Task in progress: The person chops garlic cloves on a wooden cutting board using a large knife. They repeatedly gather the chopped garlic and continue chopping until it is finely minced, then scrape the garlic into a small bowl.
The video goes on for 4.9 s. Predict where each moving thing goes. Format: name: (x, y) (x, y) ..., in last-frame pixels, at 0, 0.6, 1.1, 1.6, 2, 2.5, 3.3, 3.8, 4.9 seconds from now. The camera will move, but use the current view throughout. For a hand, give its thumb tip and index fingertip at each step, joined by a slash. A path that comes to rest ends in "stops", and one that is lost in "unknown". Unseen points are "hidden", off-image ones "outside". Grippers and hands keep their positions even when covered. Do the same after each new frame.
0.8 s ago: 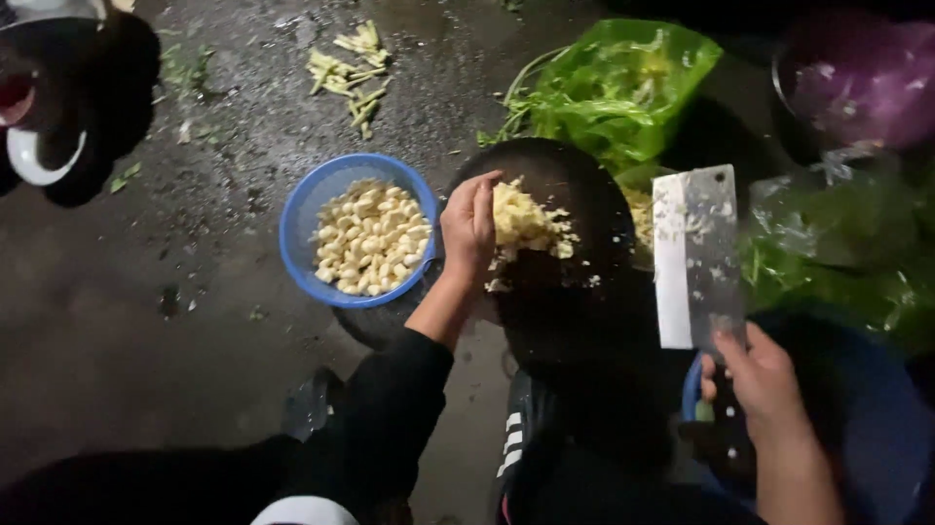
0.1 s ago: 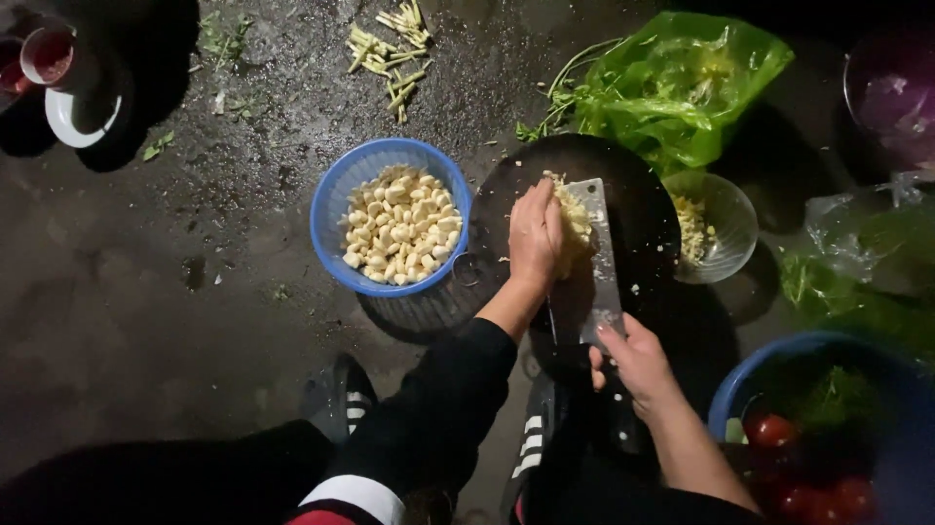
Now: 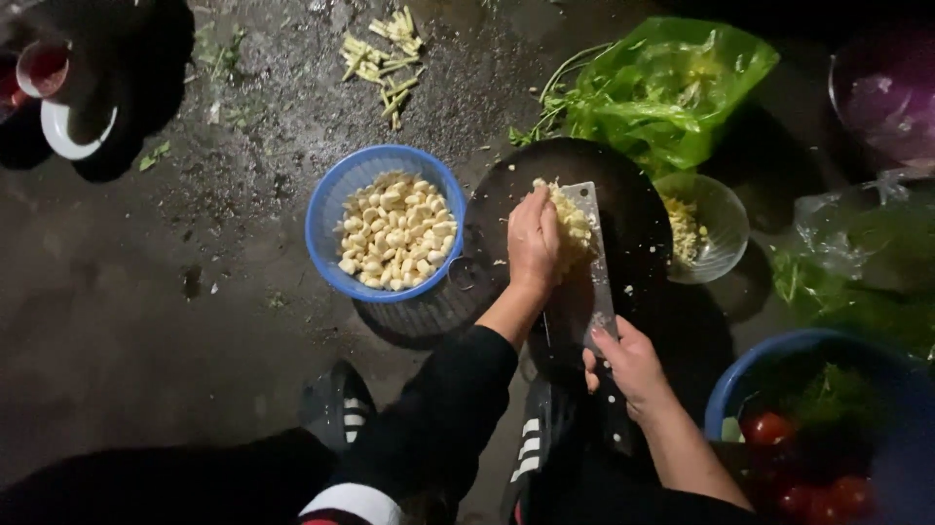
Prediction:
cleaver with black handle: (583, 286) (756, 263) (735, 259) (595, 273) (712, 301) (586, 304) (763, 294) (790, 317) (701, 294)
pile of chopped garlic: (571, 227) (720, 225) (706, 223) (693, 222) stops
left hand: (550, 208)/(546, 187) (713, 176)/(705, 169) (534, 233)/(541, 209) (471, 223)/(480, 200) (511, 239)/(507, 213) (550, 253)/(512, 225) (737, 261)/(755, 216) (805, 291)/(793, 243) (604, 224)/(595, 209)
right hand: (592, 327)/(592, 334) (758, 317)/(757, 312) (748, 314)/(746, 316) (657, 331)/(641, 292) (719, 354)/(714, 357) (603, 352)/(604, 353) (759, 333)/(757, 339) (785, 352)/(778, 357) (702, 343)/(719, 317)

